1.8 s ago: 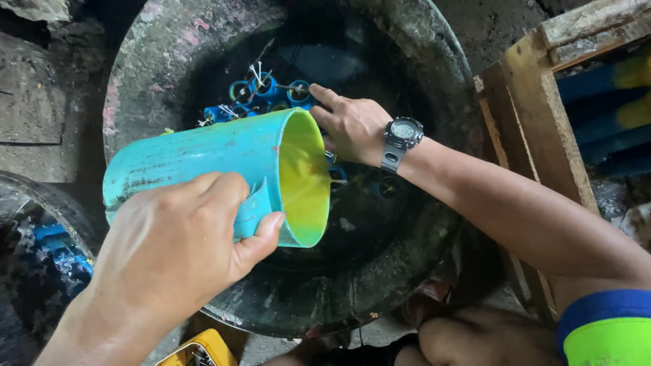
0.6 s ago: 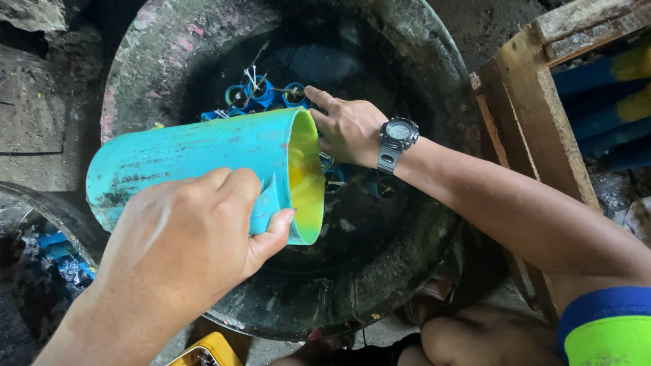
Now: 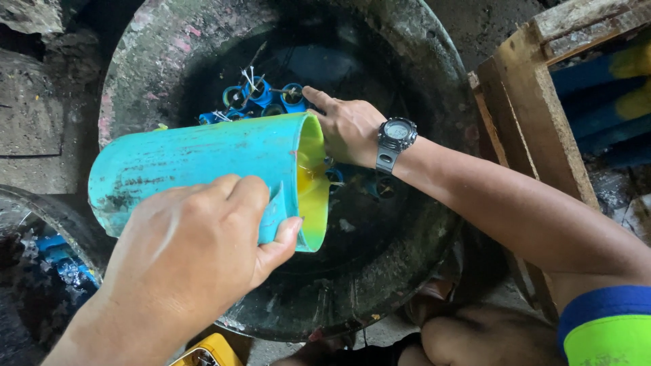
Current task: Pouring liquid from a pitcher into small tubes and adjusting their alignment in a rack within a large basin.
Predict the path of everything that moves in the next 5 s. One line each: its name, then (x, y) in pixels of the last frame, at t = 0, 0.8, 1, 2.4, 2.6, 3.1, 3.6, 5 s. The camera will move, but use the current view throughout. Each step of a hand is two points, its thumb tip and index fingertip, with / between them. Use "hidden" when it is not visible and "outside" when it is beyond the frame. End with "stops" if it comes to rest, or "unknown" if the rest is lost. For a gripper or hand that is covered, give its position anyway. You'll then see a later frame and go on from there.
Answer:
turquoise plastic pitcher: (212, 180) (225, 197) (225, 203) (206, 185) (201, 189) (189, 197) (169, 193) (140, 187)
left hand: (293, 231)/(242, 220) (312, 262)/(261, 254) (308, 274)/(262, 263) (289, 250)/(237, 243) (282, 251)/(232, 244) (267, 250)/(212, 248) (247, 234)/(194, 233) (193, 207)/(148, 218)
right hand: (320, 136)/(308, 119) (307, 143)/(307, 124) (306, 147)/(306, 124) (309, 140)/(306, 121) (315, 143)/(307, 123) stops

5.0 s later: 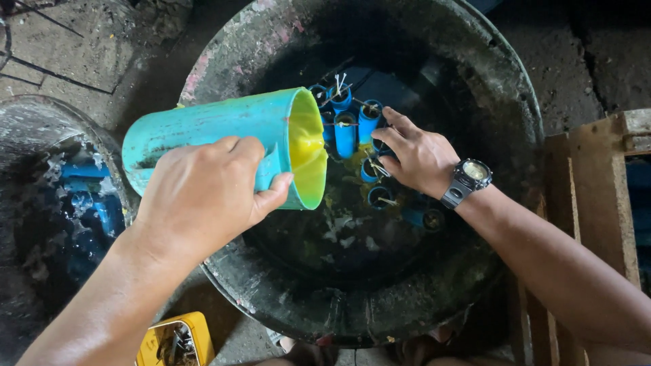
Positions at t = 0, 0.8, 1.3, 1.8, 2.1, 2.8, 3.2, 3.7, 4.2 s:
turquoise plastic pitcher: (229, 145) (225, 149) (182, 193) (119, 323) (153, 323) (166, 301) stops
left hand: (285, 178)/(241, 176) (288, 180)/(252, 167) (105, 254)/(104, 270) outside outside outside/(151, 354) outside (319, 147)/(313, 139) (348, 121)/(346, 123)

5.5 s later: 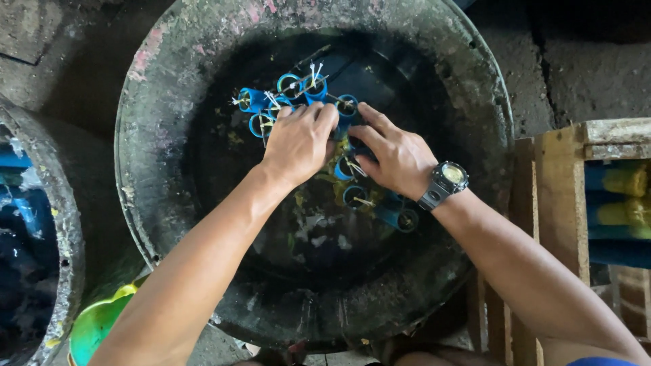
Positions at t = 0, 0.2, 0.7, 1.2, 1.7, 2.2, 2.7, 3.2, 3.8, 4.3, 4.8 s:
left hand: (329, 136)/(327, 129) (328, 136)/(328, 128) (326, 141)/(342, 101) (325, 144)/(341, 104) (329, 151)/(342, 110) (329, 155)/(339, 109) (328, 154)/(339, 110) (326, 153)/(336, 111) (327, 154)/(336, 114) (327, 155)/(335, 111) (328, 156)/(332, 122)
right hand: (358, 161)/(350, 133) (358, 160)/(350, 133) (355, 161)/(347, 134) (355, 161)/(344, 137) (358, 163)/(346, 139) (357, 164)/(345, 140) (358, 164)/(343, 140) (364, 139)/(348, 117) (350, 141)/(342, 125) (347, 141)/(342, 131) (346, 147)/(337, 135)

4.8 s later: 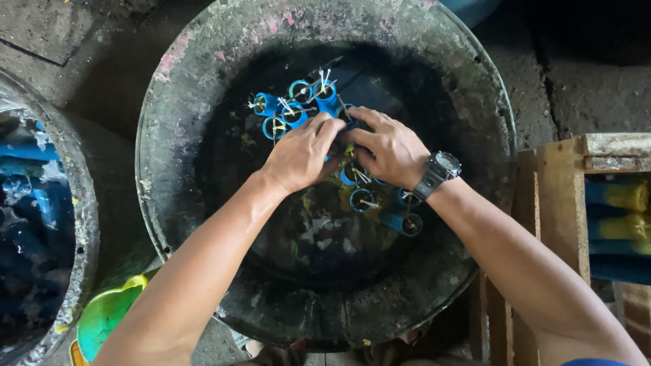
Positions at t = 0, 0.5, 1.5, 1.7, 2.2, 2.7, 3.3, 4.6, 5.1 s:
left hand: (337, 159)/(342, 126) (323, 161)/(330, 133) (318, 138)/(310, 143) (320, 140)/(311, 143) (322, 149)/(317, 141) (329, 161)/(324, 136) (327, 160)/(324, 136) (331, 139)/(325, 132) (327, 146)/(327, 131)

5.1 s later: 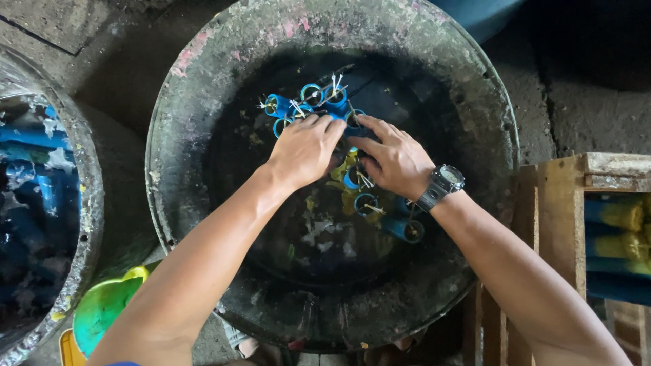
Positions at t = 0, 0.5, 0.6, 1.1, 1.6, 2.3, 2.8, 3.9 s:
left hand: (335, 149)/(335, 134) (335, 132)/(330, 138) (336, 133)/(332, 138) (337, 136)/(332, 139) (332, 145)/(329, 136) (334, 126)/(326, 133) (338, 130)/(327, 136) (340, 132)/(333, 132)
right hand: (363, 162)/(350, 141) (360, 162)/(351, 137) (360, 163)/(351, 138) (361, 162)/(349, 137) (362, 161)/(349, 141) (362, 161)/(349, 140) (363, 161)/(348, 143) (365, 142)/(356, 122)

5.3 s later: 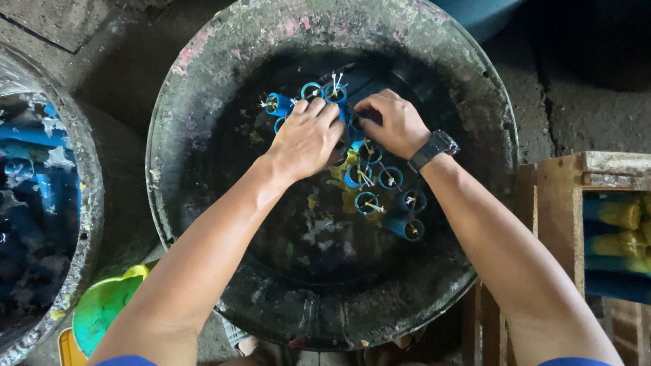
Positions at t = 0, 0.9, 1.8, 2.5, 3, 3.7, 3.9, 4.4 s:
left hand: (346, 140)/(333, 131) (341, 136)/(336, 135) (348, 153)/(337, 137) (331, 103)/(325, 93) (335, 100)/(329, 97) (329, 101)/(329, 102) (328, 100)/(330, 101) (315, 87)/(310, 66)
right hand: (359, 122)/(356, 108) (360, 129)/(357, 114) (355, 143)/(358, 117) (350, 147)/(360, 116) (352, 146)/(359, 117) (350, 146)/(347, 104) (350, 147)/(346, 104) (349, 141)/(343, 105)

